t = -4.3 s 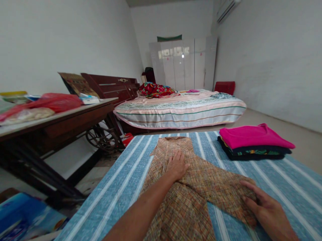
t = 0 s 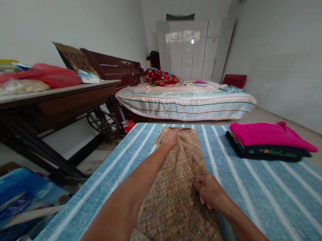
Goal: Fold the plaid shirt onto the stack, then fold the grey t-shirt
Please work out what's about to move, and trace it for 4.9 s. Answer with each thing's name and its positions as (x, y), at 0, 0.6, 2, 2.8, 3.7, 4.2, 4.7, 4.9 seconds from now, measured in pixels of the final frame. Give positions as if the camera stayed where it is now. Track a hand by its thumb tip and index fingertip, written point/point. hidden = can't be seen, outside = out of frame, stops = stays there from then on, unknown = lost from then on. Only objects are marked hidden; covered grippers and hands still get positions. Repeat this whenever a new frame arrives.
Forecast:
brown plaid shirt: (179, 184) (178, 185) (177, 217) (177, 225) (177, 225) outside hidden hidden
left hand: (176, 136)/(178, 134) (187, 145)/(184, 141) (183, 205)/(176, 180) (182, 239)/(173, 202) (175, 237)/(174, 201) (142, 215)/(153, 200) outside/(154, 231) outside/(154, 227)
right hand: (197, 185)/(197, 193) (199, 184)/(197, 190) (189, 193)/(183, 185) (172, 182)/(177, 166) outside/(175, 228) outside/(176, 222) unknown

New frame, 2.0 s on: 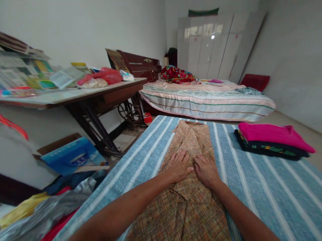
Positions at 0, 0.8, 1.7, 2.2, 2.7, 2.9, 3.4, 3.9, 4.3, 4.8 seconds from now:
brown plaid shirt: (187, 177) (187, 182) (187, 182) (181, 206) outside stops
left hand: (193, 169)/(188, 155) (192, 183)/(186, 167) (186, 185)/(186, 167) (168, 167)/(173, 163) (167, 184)/(174, 179) (167, 184)/(173, 178) (167, 184)/(173, 178) (167, 186)/(173, 179) (174, 210)/(181, 195) (161, 228)/(169, 214)
right hand: (197, 164)/(193, 159) (184, 157)/(189, 148) (185, 194)/(188, 177) (179, 198)/(187, 177) unknown

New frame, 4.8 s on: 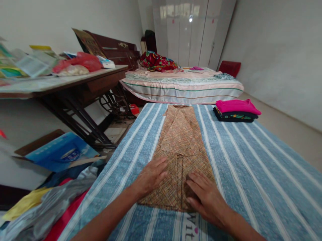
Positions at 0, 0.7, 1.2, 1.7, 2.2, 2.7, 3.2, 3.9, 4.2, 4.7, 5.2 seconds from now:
left hand: (165, 173)/(169, 166) (163, 210)/(173, 197) (157, 212)/(173, 201) (156, 214)/(172, 200) (162, 209)/(173, 199) (164, 216)/(173, 201) (166, 210)/(172, 201) (168, 213)/(173, 199) (168, 217)/(173, 200) (168, 208)/(174, 198) (168, 204)/(175, 194)
right hand: (191, 198)/(185, 183) (195, 214)/(186, 202) (197, 211)/(187, 202) (194, 214)/(187, 202) (190, 211)/(186, 202) (191, 208)/(186, 201) (191, 207)/(186, 202) (188, 208)/(185, 202) (190, 205)/(186, 204) (189, 205)/(184, 203) (191, 203)/(183, 198)

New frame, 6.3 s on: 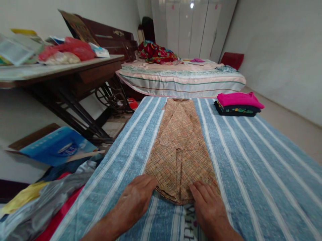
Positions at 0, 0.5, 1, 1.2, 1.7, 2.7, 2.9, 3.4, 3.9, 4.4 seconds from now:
brown plaid shirt: (180, 146) (180, 146) (179, 138) (179, 132) stops
left hand: (149, 189)/(157, 190) (159, 194)/(169, 190) (165, 166)/(167, 173) (168, 143)/(165, 145) (166, 139)/(164, 139) (167, 139)/(165, 141) (167, 138)/(165, 140) (170, 153)/(170, 147) (168, 164)/(171, 150) (165, 155)/(169, 152)
right hand: (199, 198)/(190, 187) (204, 200)/(194, 191) (201, 170)/(202, 178) (194, 142)/(199, 144) (193, 140)/(198, 142) (173, 165)/(174, 149) (175, 162)/(174, 149) (176, 162)/(173, 150) (177, 160)/(173, 151) (176, 157)/(173, 150)

